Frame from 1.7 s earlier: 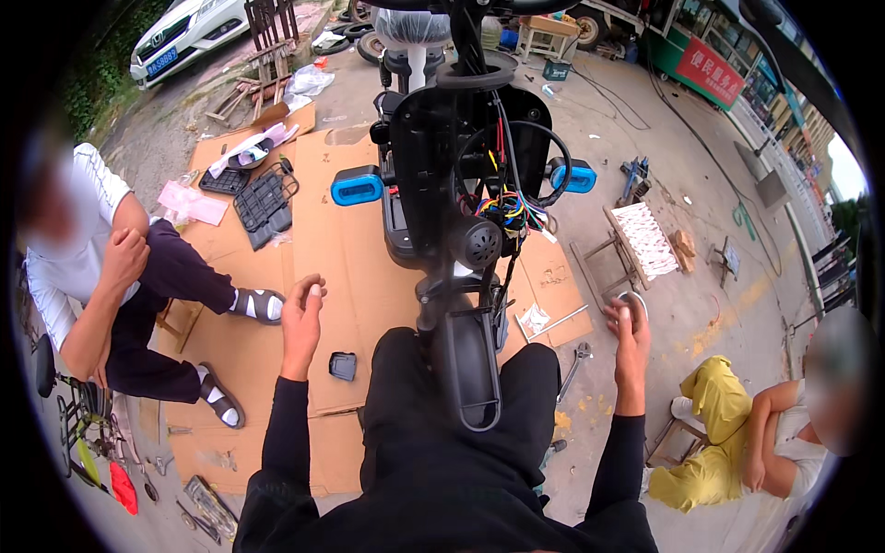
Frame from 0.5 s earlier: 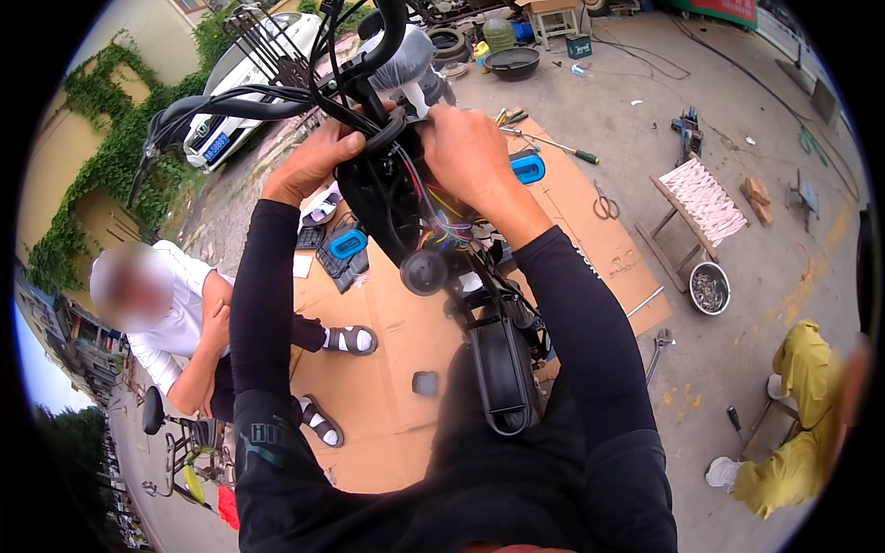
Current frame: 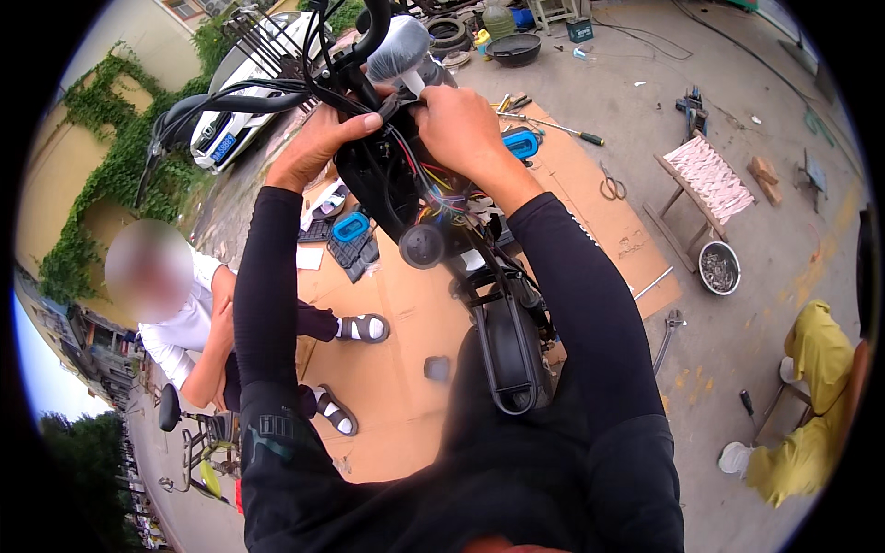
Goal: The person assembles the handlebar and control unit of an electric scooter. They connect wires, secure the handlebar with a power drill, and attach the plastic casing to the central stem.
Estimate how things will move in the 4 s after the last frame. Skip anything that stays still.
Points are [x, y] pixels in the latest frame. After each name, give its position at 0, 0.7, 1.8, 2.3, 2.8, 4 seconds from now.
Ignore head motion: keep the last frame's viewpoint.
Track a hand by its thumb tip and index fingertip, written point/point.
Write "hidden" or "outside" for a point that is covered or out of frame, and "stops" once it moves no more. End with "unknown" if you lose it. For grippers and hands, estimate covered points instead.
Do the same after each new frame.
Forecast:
black plastic stem casing: [384, 163] [376, 152] [373, 151] [374, 156] [392, 159] [490, 137]
dark oval stem collar: [387, 108] [376, 99] [375, 100] [376, 105] [396, 102] [480, 88]
left hand: [380, 120]/[386, 86] [368, 110]/[376, 84] [366, 113]/[383, 87] [370, 115]/[381, 92] [382, 111]/[377, 98] [357, 169]/[400, 101]
right hand: [415, 107]/[426, 111] [415, 106]/[423, 106] [411, 105]/[422, 104] [414, 108]/[418, 106] [413, 107]/[411, 97] [372, 139]/[396, 96]

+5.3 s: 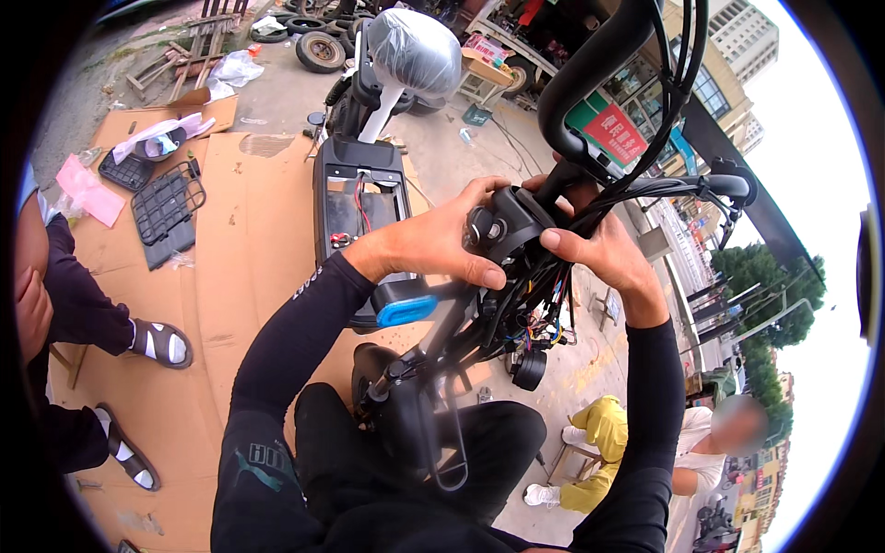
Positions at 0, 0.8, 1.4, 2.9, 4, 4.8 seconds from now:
black plastic stem casing: [514, 242] [520, 240] [523, 243] [526, 238] [541, 244] [534, 244]
dark oval stem collar: [542, 214] [551, 225] [553, 223] [556, 222] stops
left hand: [503, 285]/[512, 186] [517, 295]/[516, 185] [513, 292]/[521, 179] [505, 261]/[531, 191] [543, 304]/[524, 184] [538, 300]/[531, 185]
right hand: [545, 238]/[539, 185] [572, 256]/[601, 214] [567, 259]/[572, 237] [564, 198]/[553, 187] [565, 225]/[580, 188] [565, 201]/[573, 178]

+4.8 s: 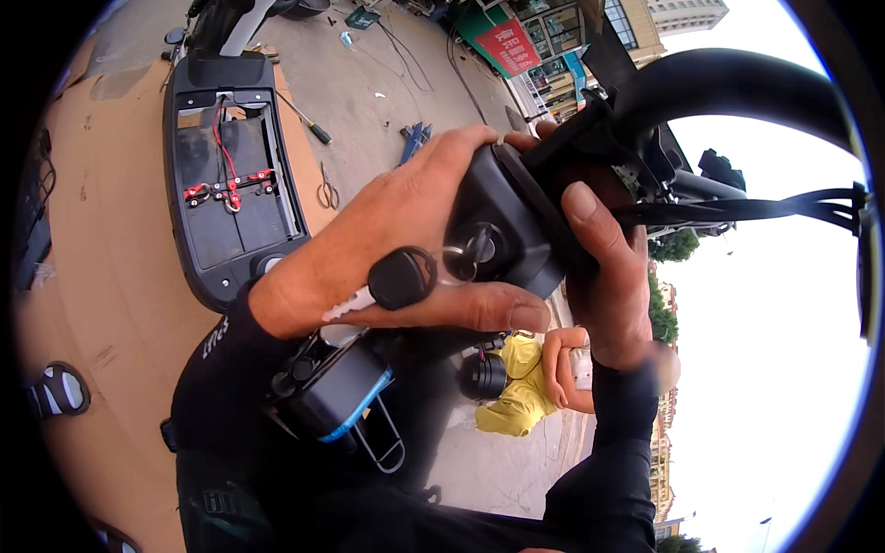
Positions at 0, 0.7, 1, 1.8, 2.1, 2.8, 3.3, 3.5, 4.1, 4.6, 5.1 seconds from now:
black plastic stem casing: [505, 235] [435, 261] [445, 263] [474, 242] [486, 245] [486, 238] [487, 241] [486, 241] [474, 249] [477, 245] [491, 241]
dark oval stem collar: [542, 207] [495, 190] [469, 161] [425, 222] [450, 246] [445, 237] [454, 223] [452, 218] [432, 228] [450, 242] [475, 249]
left hand: [526, 334]/[495, 133] [439, 157]/[424, 108] [587, 255]/[450, 109] [599, 316]/[443, 107] [596, 311]/[460, 125] [547, 274]/[575, 219] [569, 252]/[549, 221] [569, 253]/[550, 222] [549, 297]/[551, 220] [552, 275]/[554, 230] [559, 253]/[569, 225]
right hand: [575, 190]/[552, 131] [556, 213]/[505, 173] [525, 199]/[480, 170] [495, 205]/[404, 144] [503, 223]/[417, 207] [500, 228]/[416, 178] [497, 231]/[399, 195] [496, 227]/[389, 197] [485, 215]/[364, 197] [474, 231]/[385, 197] [491, 235]/[423, 187]

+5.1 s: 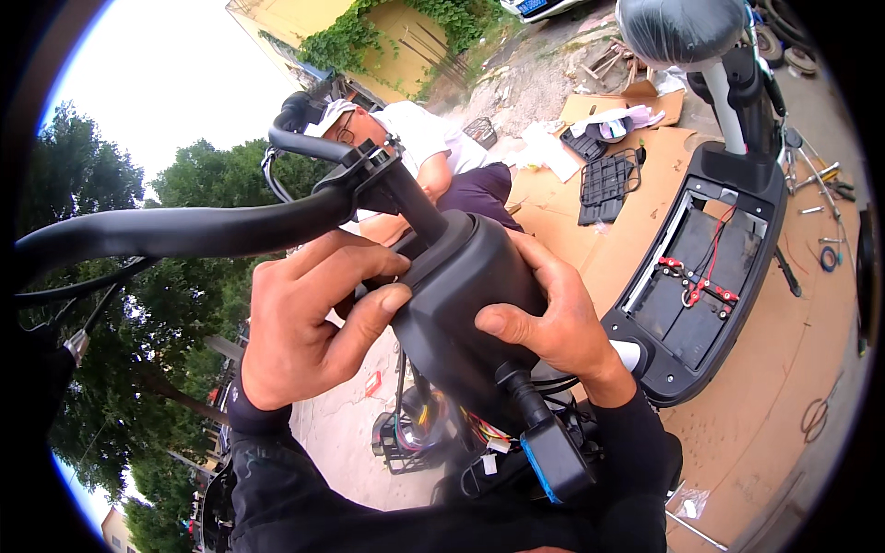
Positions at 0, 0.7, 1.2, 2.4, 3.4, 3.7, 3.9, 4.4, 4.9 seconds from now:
black plastic stem casing: [467, 311] [459, 315] [457, 311] [467, 303] [455, 307] [460, 305] [459, 310] [472, 296] [502, 297]
dark oval stem collar: [431, 256] [421, 266] [421, 266] [429, 270] [421, 263] [417, 267] [422, 265] [467, 246] [467, 246]
left hand: [396, 298]/[393, 267] [256, 183]/[275, 164] [339, 185]/[401, 171] [446, 229]/[475, 210] [370, 206]/[463, 184] [339, 306]/[439, 166] [360, 305]/[458, 166] [290, 260]/[382, 159] [437, 316]/[480, 247]
right hand: [478, 318]/[479, 235] [474, 318]/[479, 236] [471, 324]/[483, 234] [481, 312]/[500, 217] [499, 284]/[501, 235] [473, 322]/[498, 243] [468, 323]/[492, 246] [497, 305]/[485, 242] [554, 299]/[556, 262]

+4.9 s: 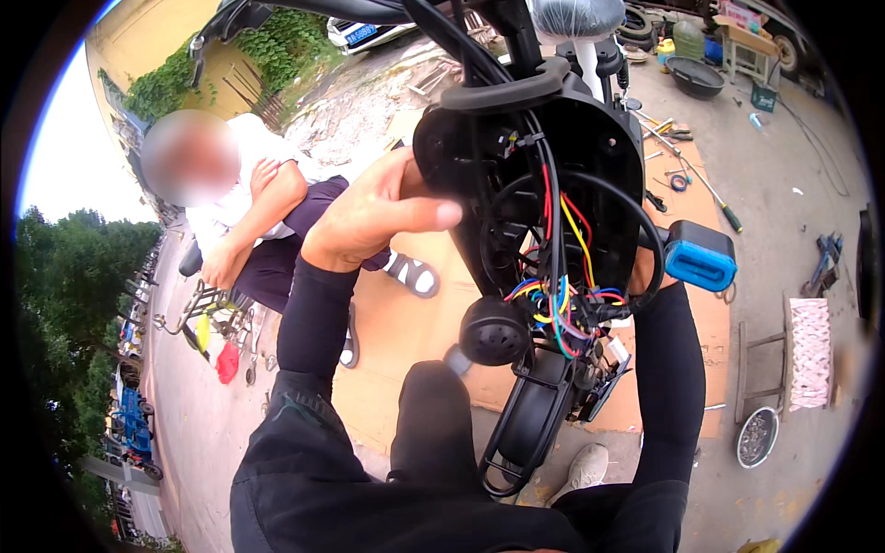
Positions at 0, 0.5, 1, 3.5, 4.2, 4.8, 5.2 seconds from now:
black plastic stem casing: [532, 180] [584, 189] [581, 197] hidden hidden hidden [566, 169]
teal cordless drill: hidden hidden hidden [591, 538] hidden hidden outside
left hand: [461, 221]/[481, 145] [508, 189]/[507, 150] [508, 173]/[508, 152] unknown
right hand: [616, 140]/[556, 150] [642, 152]/[612, 163] [665, 205]/[643, 204] [584, 542]/[595, 542] [613, 464]/[623, 461] [620, 430]/[634, 418] [647, 549]/[673, 523]

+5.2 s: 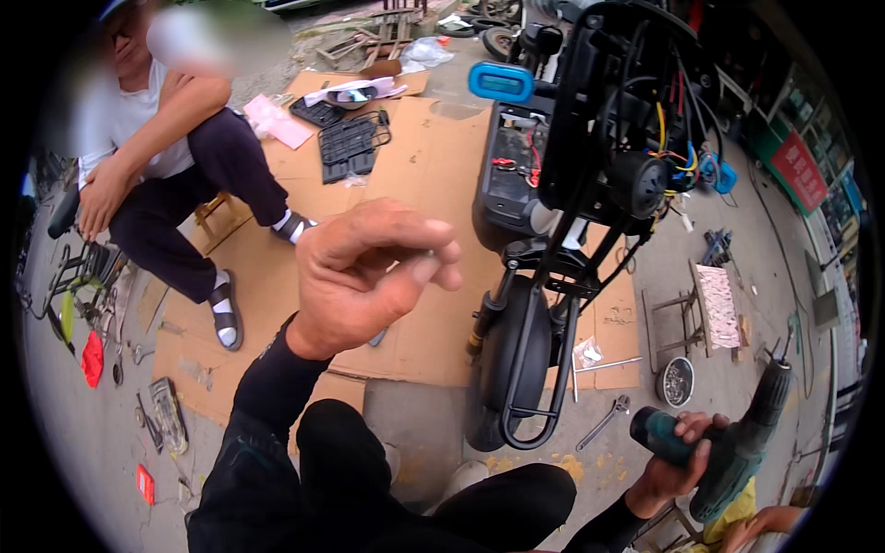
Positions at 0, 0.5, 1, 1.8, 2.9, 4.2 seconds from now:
black plastic stem casing: [622, 104] [622, 104] [622, 104] [622, 104] [654, 128] [666, 136]
teal cordless drill: [730, 449] [771, 369] [724, 346] [670, 453] [705, 335] [673, 263]
small silver screw: [431, 253] [681, 177] [649, 127] [676, 140] hidden hidden
left hand: [430, 262]/[453, 239] [668, 178]/[675, 141] [622, 106]/[642, 105] [650, 98]/[682, 110] [601, 2]/[634, 64] [605, 118]/[641, 116]
right hand: [705, 447]/[712, 421] [727, 402]/[720, 369] [677, 373]/[664, 325] [656, 418]/[696, 381] [651, 322]/[655, 302] [648, 272]/[665, 260]

